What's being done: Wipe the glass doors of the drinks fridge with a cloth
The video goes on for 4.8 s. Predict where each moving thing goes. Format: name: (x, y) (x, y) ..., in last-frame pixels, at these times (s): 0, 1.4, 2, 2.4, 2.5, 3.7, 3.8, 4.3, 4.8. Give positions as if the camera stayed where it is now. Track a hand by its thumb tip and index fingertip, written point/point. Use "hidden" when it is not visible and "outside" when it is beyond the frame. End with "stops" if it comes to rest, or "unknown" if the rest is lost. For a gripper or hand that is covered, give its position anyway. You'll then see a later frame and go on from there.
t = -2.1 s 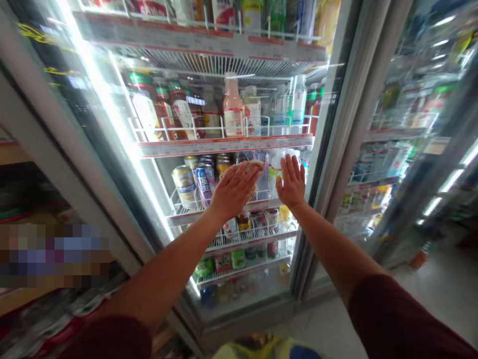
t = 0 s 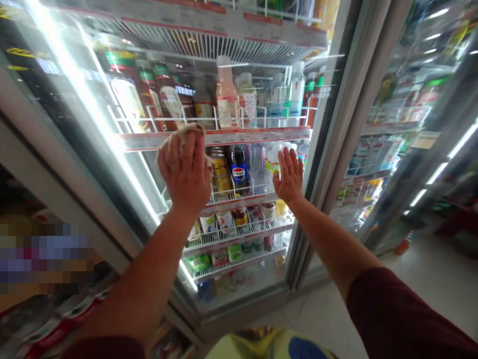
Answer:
beige cleaning cloth: (187, 140) (175, 151) (198, 189) (196, 186) (207, 197) (178, 161) (189, 174) (196, 179) (189, 191)
left hand: (212, 170)/(203, 140) (201, 179)/(191, 154) (214, 204)/(211, 184) (213, 202)/(209, 182) (218, 210)/(217, 191) (202, 185)/(193, 162) (211, 197)/(204, 175) (216, 199)/(208, 178) (211, 207)/(201, 186)

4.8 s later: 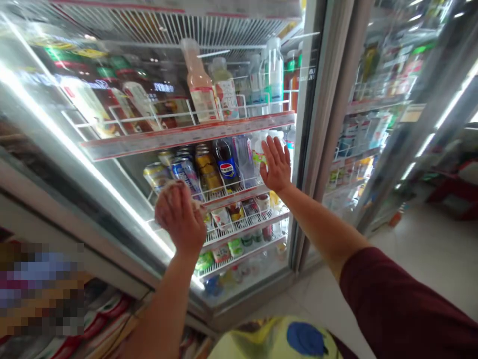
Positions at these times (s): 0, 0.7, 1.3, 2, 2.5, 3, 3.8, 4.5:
beige cleaning cloth: (172, 195) (175, 184) (165, 153) (215, 183) (210, 178) (211, 170) (207, 164) (214, 144)
left hand: (199, 208)/(184, 188) (201, 200)/(188, 179) (201, 176)/(179, 147) (231, 196)/(231, 176) (229, 194)/(228, 173) (230, 187)/(230, 167) (184, 200)/(159, 173) (175, 215)/(152, 197)

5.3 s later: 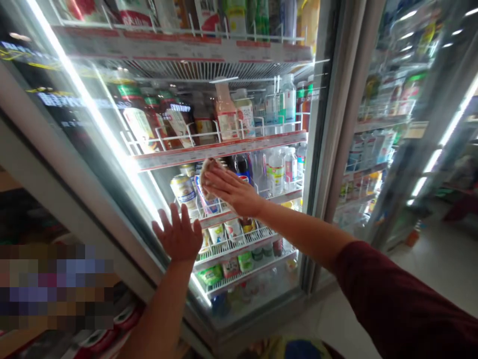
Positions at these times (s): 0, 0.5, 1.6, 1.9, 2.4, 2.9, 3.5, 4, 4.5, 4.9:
beige cleaning cloth: (211, 177) (204, 158) (230, 191) (258, 153) (279, 160) (287, 174) (277, 130) (199, 83) (204, 102) (258, 128)
right hand: (222, 192)/(200, 182) (218, 180)/(198, 174) (241, 203)/(227, 200) (262, 177)/(250, 166) (278, 181)/(271, 167) (285, 189)/(283, 175) (273, 152)/(266, 132) (203, 120)/(183, 102) (207, 142)/(203, 127) (255, 163)/(240, 148)

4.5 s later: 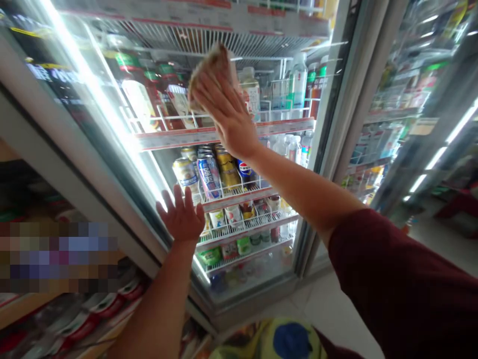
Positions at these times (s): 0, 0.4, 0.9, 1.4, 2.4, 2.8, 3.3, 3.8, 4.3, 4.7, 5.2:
beige cleaning cloth: (211, 76) (265, 111) (271, 145) (247, 171) (231, 182) (243, 201) (271, 202) (304, 191) (283, 193) (267, 183) (241, 184)
right hand: (213, 121)/(208, 105) (259, 148)/(246, 131) (268, 166)/(257, 152) (254, 185)/(238, 178) (239, 193)/(220, 186) (248, 208)/(232, 202) (268, 212)/(263, 199) (297, 202)/(300, 190) (283, 204)/(279, 193) (263, 199)/(259, 185) (239, 199)/(230, 183)

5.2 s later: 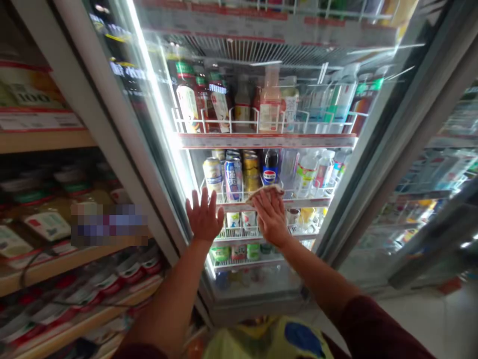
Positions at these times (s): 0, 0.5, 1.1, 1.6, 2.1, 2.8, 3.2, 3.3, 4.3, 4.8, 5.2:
beige cleaning cloth: (265, 193) (242, 185) (240, 161) (236, 187) (224, 187) (200, 200) (206, 203) (199, 189) (231, 156) (238, 158) (237, 133)
left hand: (222, 208)/(215, 192) (221, 209)/(216, 193) (221, 212)/(211, 194) (252, 211)/(247, 191) (230, 208)/(238, 192) (210, 216)/(215, 200) (215, 216)/(221, 199) (213, 206)/(217, 189) (238, 181)/(249, 162) (245, 185)/(256, 165) (249, 166)/(257, 144)
right hand: (260, 208)/(255, 192) (239, 202)/(226, 186) (238, 188)/(226, 170) (281, 194)/(290, 175) (285, 195)/(294, 180) (285, 196)/(294, 181) (286, 197)/(294, 181) (286, 197)/(294, 181) (286, 197)/(294, 182) (287, 199)/(293, 185) (294, 200)/(295, 185)

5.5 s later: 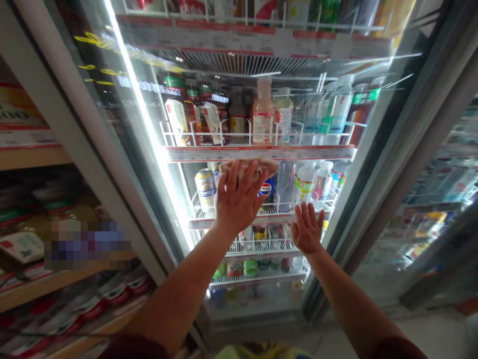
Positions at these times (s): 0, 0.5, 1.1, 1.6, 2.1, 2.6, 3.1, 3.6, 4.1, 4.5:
beige cleaning cloth: (249, 168) (263, 172) (196, 160) (176, 193) (173, 202) (180, 172) (199, 171) (223, 176) (254, 189) (259, 170)
left hand: (264, 195)/(268, 172) (277, 200)/(280, 177) (223, 191)/(217, 164) (201, 214)/(192, 193) (199, 222)/(189, 202) (207, 199)/(198, 174) (226, 198)/(216, 173) (243, 201)/(241, 177) (269, 211)/(269, 189) (276, 197)/(275, 170)

